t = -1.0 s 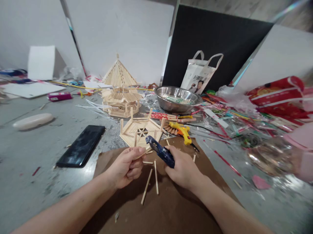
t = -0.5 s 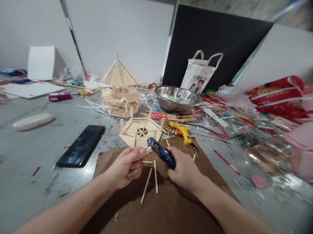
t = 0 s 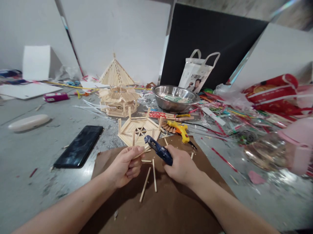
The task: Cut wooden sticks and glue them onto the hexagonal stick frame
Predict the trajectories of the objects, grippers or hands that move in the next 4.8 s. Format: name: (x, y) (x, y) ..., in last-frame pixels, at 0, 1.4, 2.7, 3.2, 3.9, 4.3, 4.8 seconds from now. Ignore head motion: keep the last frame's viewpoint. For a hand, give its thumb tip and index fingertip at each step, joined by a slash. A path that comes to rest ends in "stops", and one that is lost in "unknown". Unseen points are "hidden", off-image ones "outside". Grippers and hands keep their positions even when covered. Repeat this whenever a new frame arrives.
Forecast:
left hand: (142, 147)/(141, 157) (137, 150)/(143, 144) (142, 156)/(145, 159) (141, 153)/(141, 160) (145, 155)/(141, 165) stops
right hand: (165, 162)/(163, 154) (166, 168)/(156, 143) (166, 166)/(158, 150) (165, 165)/(159, 148) (166, 166)/(158, 149) stops

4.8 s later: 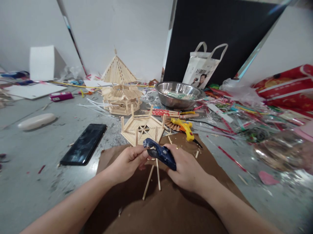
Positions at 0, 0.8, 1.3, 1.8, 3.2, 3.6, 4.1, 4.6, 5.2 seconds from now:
blue cutting pliers: (161, 153) (161, 154) (160, 153) (160, 152) (163, 147) (168, 141) (164, 151) (198, 137) (211, 130)
small bunch of wooden sticks: (148, 149) (147, 150) (146, 149) (145, 147) (146, 145) (143, 145) (136, 150) (155, 158) (154, 169)
left hand: (149, 154)/(145, 164) (149, 154)/(145, 164) (149, 152)/(146, 161) (149, 151)/(144, 161) (148, 148)/(144, 159) (146, 145)/(149, 152) (140, 141)/(146, 145) (156, 160)/(161, 166) (159, 165)/(165, 172)
right hand: (170, 167)/(162, 149) (171, 167)/(163, 151) (168, 164)/(164, 152) (166, 162)/(164, 149) (168, 156)/(168, 148) (175, 151)/(173, 138) (170, 158)/(170, 149) (193, 131)/(188, 131) (206, 128)/(197, 122)

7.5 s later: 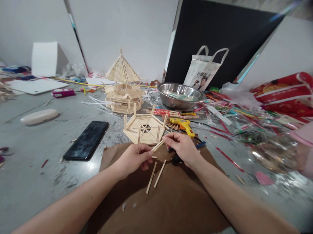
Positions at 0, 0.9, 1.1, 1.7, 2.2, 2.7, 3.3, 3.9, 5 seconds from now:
yellow hot glue gun: (184, 126) (182, 126) (192, 116) (185, 130) (181, 135) (175, 139) (177, 138) (183, 132) (185, 126)
small bunch of wooden sticks: (157, 146) (157, 141) (157, 141) (152, 134) (149, 134) (148, 133) (149, 133) (149, 134) (160, 147)
left hand: (156, 152)/(155, 157) (154, 150)/(152, 153) (153, 148)/(151, 153) (149, 143)/(147, 147) (149, 141)/(146, 146) (147, 140)/(146, 146) (147, 141)/(146, 146) (148, 141)/(146, 147) (154, 154)/(153, 159)
right hand: (163, 139)/(162, 140) (187, 131)/(187, 133) (192, 127)/(191, 127) (182, 146)/(181, 142) (176, 146)/(173, 140) (174, 150)/(170, 144) (174, 149)/(170, 141) (178, 141)/(177, 137) (166, 148)/(162, 139)

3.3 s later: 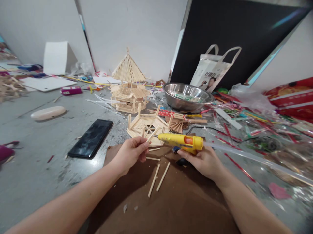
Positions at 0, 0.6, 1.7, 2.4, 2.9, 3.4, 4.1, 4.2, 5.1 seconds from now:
yellow hot glue gun: (182, 142) (190, 136) (192, 129) stops
small bunch of wooden sticks: (153, 135) (153, 135) (165, 150) (166, 151) (166, 151) (166, 150) (166, 149) (165, 149) (160, 144)
left hand: (151, 143)/(150, 148) (152, 143)/(150, 149) (158, 157)/(157, 163) (159, 159)/(164, 155) (157, 156)/(161, 159) (155, 155)/(161, 156) (155, 154)/(160, 152) (155, 156)/(160, 151) (149, 150)/(151, 150)
right hand: (180, 153)/(175, 144) (184, 145)/(182, 141) (171, 152)/(167, 141) (172, 150)/(171, 147) (171, 151)/(170, 147) (171, 150)/(169, 147) (171, 150)/(169, 146) (172, 150)/(170, 146) (177, 143)/(178, 145)

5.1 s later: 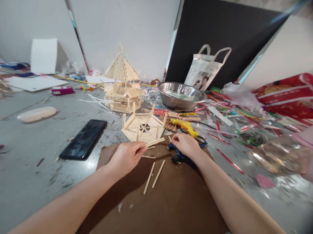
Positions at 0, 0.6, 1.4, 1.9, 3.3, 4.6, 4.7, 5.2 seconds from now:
right hand: (172, 141)/(173, 143) (175, 134)/(175, 134) (163, 148)/(160, 147) (166, 145)/(163, 144) (175, 137)/(173, 138) (168, 147)/(166, 144) stops

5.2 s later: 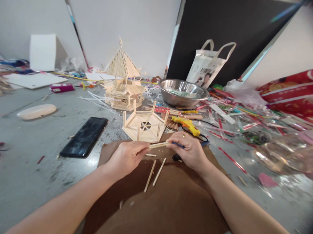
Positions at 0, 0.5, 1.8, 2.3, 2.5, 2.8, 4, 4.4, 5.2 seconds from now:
small bunch of wooden sticks: (159, 145) (159, 145) (138, 122) (135, 121) (133, 118) (113, 110) (136, 138) (139, 139) (139, 138)
left hand: (148, 150)/(151, 149) (148, 150)/(151, 149) (138, 132)/(138, 133) (137, 133)/(135, 133) (135, 130)/(131, 130) (119, 119)/(117, 120) (145, 139)/(142, 143) (144, 139)/(143, 142) (144, 137)/(144, 140)
right hand: (169, 145)/(167, 144) (169, 145)/(166, 144) (155, 134)/(157, 133) (156, 135)/(156, 136) (156, 134)/(156, 135) (157, 133)/(157, 134) (159, 140)/(156, 134) (148, 143)/(148, 132) (147, 143)/(146, 139)

